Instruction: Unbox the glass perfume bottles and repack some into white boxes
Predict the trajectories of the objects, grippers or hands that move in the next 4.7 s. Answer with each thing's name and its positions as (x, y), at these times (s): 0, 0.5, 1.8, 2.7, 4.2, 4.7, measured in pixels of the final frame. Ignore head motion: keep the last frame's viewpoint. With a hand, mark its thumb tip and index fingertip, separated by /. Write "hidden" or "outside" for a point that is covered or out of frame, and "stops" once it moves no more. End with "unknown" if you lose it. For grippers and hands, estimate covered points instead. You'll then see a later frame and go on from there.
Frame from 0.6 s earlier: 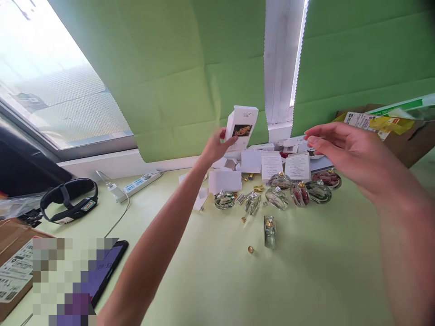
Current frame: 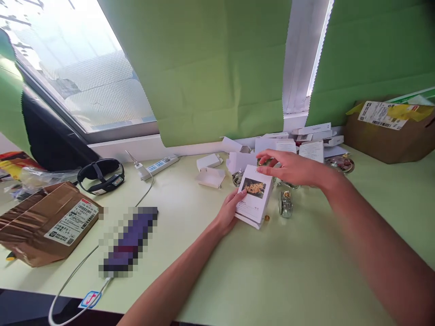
white perfume box with flower picture: (254, 195) (253, 188) (258, 177) (258, 177) (253, 182) (253, 183)
left hand: (247, 190)/(253, 190) (246, 189)/(251, 188) (254, 198)/(253, 188) (254, 199)/(253, 186) (264, 212)/(241, 176) (264, 214)/(248, 183)
right hand: (259, 169)/(255, 161) (259, 171)/(256, 161) (265, 160)/(260, 154) (264, 160)/(259, 154) (257, 164)/(252, 157) (257, 166)/(251, 159)

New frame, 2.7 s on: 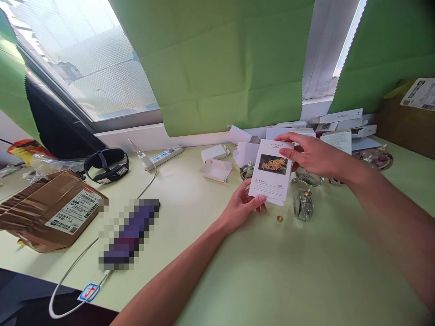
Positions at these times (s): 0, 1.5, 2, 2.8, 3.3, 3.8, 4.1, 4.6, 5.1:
white perfume box with flower picture: (272, 171) (265, 177) (266, 178) (268, 179) (278, 178) (260, 165) (229, 205) (221, 210) (221, 210)
left hand: (266, 197)/(264, 182) (278, 213)/(251, 169) (278, 215)/(259, 178) (277, 214)/(261, 179) (276, 215)/(270, 179) (260, 205)/(252, 173) (223, 231)/(224, 207) (268, 201)/(263, 193) (279, 226)/(283, 214)
right hand: (280, 151)/(273, 144) (272, 156)/(264, 147) (272, 158)/(264, 150) (273, 158)/(265, 151) (278, 155)/(268, 149) (294, 137)/(287, 132) (328, 128)/(312, 128) (313, 197)/(296, 186) (309, 210)/(294, 189)

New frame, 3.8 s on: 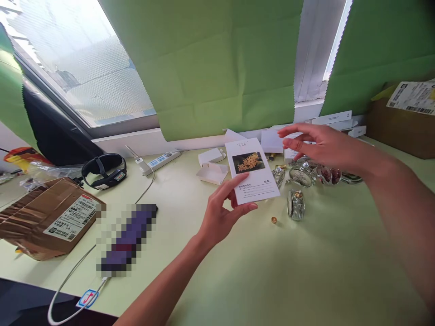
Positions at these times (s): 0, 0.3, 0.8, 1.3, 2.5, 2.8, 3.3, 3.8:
white perfume box with flower picture: (251, 170) (224, 209) (215, 214) stops
oval glass perfume bottle: (296, 205) (296, 205) (296, 205) (294, 205) (284, 208) stops
left hand: (254, 208)/(245, 177) (220, 234)/(220, 210) (263, 204)/(258, 195) (273, 228)/(278, 216) (261, 207)/(264, 210) (251, 193)/(252, 191) (229, 157)/(228, 160) (236, 160)/(236, 161)
right hand: (283, 142)/(278, 137) (314, 133)/(301, 133) (305, 198)/(290, 188) (302, 211)/(288, 191) (288, 216)/(280, 203) (297, 206)/(290, 195) (317, 177)/(316, 183) (317, 178)/(314, 183)

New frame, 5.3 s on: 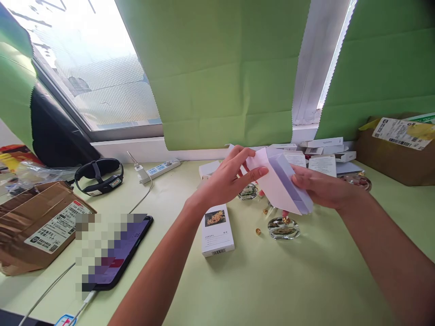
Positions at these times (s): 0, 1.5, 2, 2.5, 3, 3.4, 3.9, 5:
plain white carton: (280, 182) (273, 175) (271, 174) (276, 184) (277, 194) (270, 191) (273, 193) (278, 205)
left hand: (266, 169)/(262, 166) (271, 166)/(260, 140) (268, 164)/(249, 140) (272, 188)/(265, 137) (265, 197)/(270, 144) (258, 193)/(265, 144) (260, 197)/(268, 145) (260, 212)/(277, 151)
right hand: (288, 177)/(264, 165) (272, 178)/(261, 154) (274, 178)/(262, 153) (283, 174)/(263, 168) (287, 189)/(267, 183) (281, 188)/(259, 177) (292, 194)/(260, 183) (304, 222)/(257, 215)

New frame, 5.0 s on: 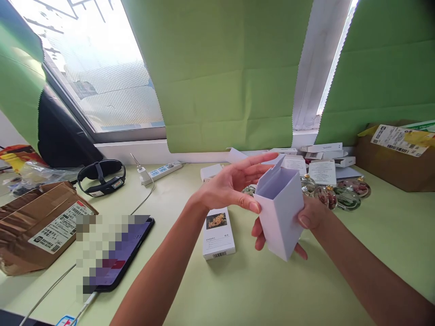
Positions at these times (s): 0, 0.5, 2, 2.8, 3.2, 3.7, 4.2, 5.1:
white perfume box with flower picture: (218, 232) (218, 232) (218, 224) (255, 212) (260, 219) stops
plain white carton: (280, 208) (284, 186) (286, 167) (267, 175) (255, 185) (256, 187) (254, 190) (251, 185)
left hand: (262, 215)/(278, 156) (255, 183)/(261, 162) (218, 196)/(224, 199) (247, 193)/(244, 197) (240, 203)/(243, 205) (244, 206)/(250, 203) (245, 207)/(246, 206) (250, 200)/(250, 197)
right hand: (305, 226)/(259, 218) (293, 203)/(261, 188) (283, 185)/(266, 165) (265, 198)/(258, 191) (258, 208)/(249, 192) (259, 208)/(249, 193) (260, 212)/(251, 199) (253, 208)/(248, 187)

